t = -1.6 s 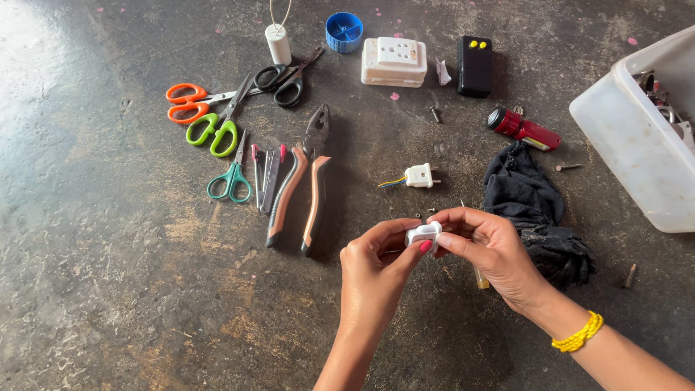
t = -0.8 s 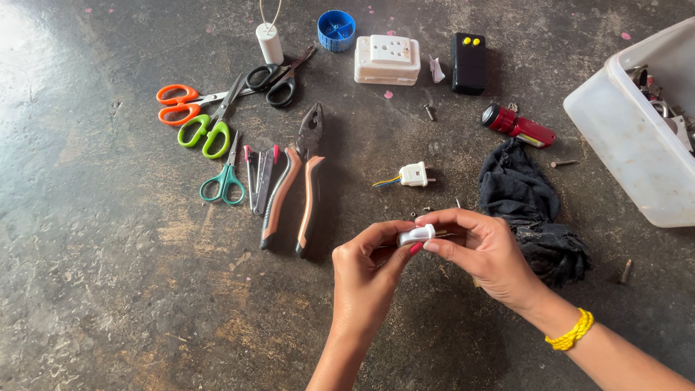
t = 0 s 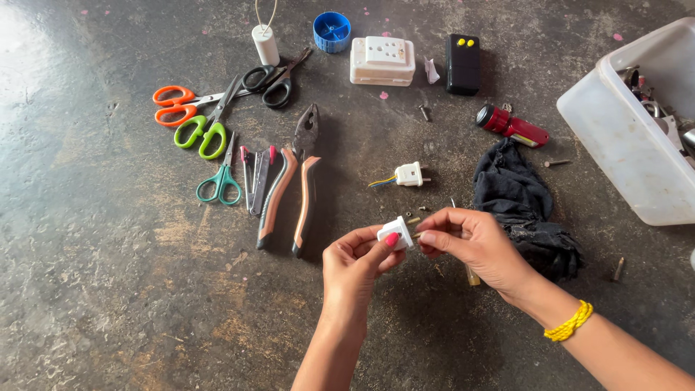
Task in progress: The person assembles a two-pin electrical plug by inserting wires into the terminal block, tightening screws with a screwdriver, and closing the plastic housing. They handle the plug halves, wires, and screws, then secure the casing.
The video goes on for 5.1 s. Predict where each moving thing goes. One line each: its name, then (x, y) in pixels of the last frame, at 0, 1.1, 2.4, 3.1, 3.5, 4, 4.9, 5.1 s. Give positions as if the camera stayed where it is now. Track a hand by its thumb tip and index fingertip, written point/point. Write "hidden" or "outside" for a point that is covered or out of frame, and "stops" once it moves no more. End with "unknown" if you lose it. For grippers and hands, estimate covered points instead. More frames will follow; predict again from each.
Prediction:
white two-pin plug housing without wires: (395, 235) (402, 238) (395, 240) (402, 246) (401, 244) (404, 245) (409, 242) (405, 246)
left hand: (393, 235)/(392, 230) (401, 239)/(399, 232) (396, 244)/(393, 237) (398, 248)/(398, 242) (401, 247)/(400, 241) (400, 246)/(400, 240) (408, 271)/(403, 259) (411, 256)/(389, 237)
right hand: (427, 235)/(419, 233) (427, 229)/(424, 224) (409, 252)/(415, 245) (420, 241)/(423, 231) (414, 250)/(419, 226) (428, 231)/(416, 222) (419, 236)/(410, 236) (415, 243)/(406, 243)

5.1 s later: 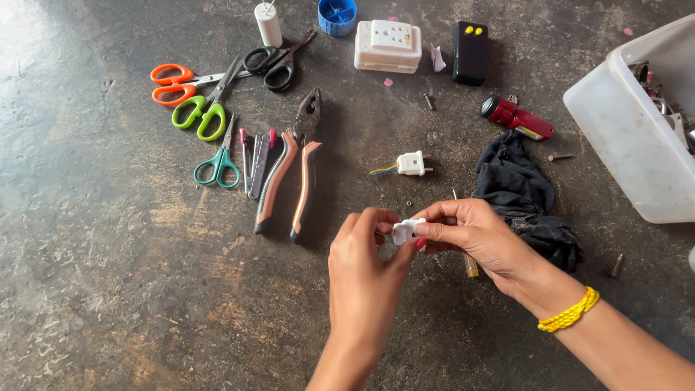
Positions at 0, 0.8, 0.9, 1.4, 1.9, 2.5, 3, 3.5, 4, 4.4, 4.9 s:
white two-pin plug housing without wires: (408, 230) (410, 227) (411, 226) (412, 228) (413, 229) (414, 233) (428, 238) (422, 242) (417, 235) (407, 231) (391, 236)
left hand: (415, 239)/(393, 219) (402, 235)/(393, 218) (400, 237)/(393, 217) (401, 240)/(396, 219) (417, 241)/(392, 207) (418, 239)/(406, 222) (411, 253)/(417, 231) (410, 249)/(394, 214) (409, 246)/(393, 217) (402, 233)/(396, 213) (386, 234)/(385, 223)
right hand: (418, 228)/(408, 228) (418, 226)/(408, 220) (421, 230)/(412, 220) (424, 234)/(415, 222) (425, 229)/(416, 222) (432, 226)/(416, 230) (429, 222)/(407, 229) (435, 232)/(418, 228) (428, 235)/(418, 220) (417, 232)/(409, 217) (441, 204)/(435, 195)

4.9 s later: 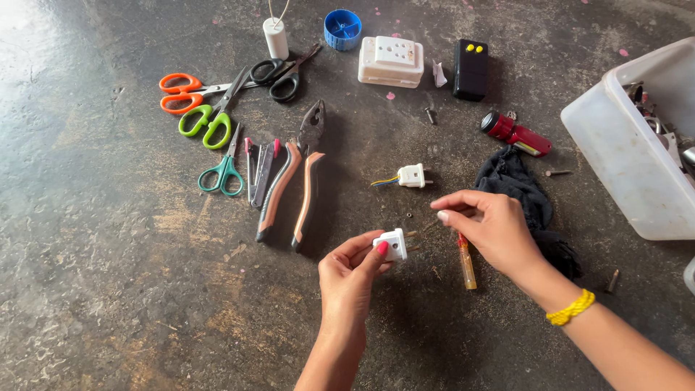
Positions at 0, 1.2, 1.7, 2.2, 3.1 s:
white two-pin plug housing without wires: (391, 245) (401, 247) (398, 248) (405, 251) (406, 244)
left hand: (386, 243)/(385, 232) (390, 244)/(398, 241) (392, 245)/(395, 240) (403, 246)/(400, 236) (402, 243)/(400, 232)
right hand: (440, 214)/(433, 205) (414, 232)/(416, 227) (415, 241)/(417, 236) (410, 246)/(422, 242) (421, 243)/(421, 224)

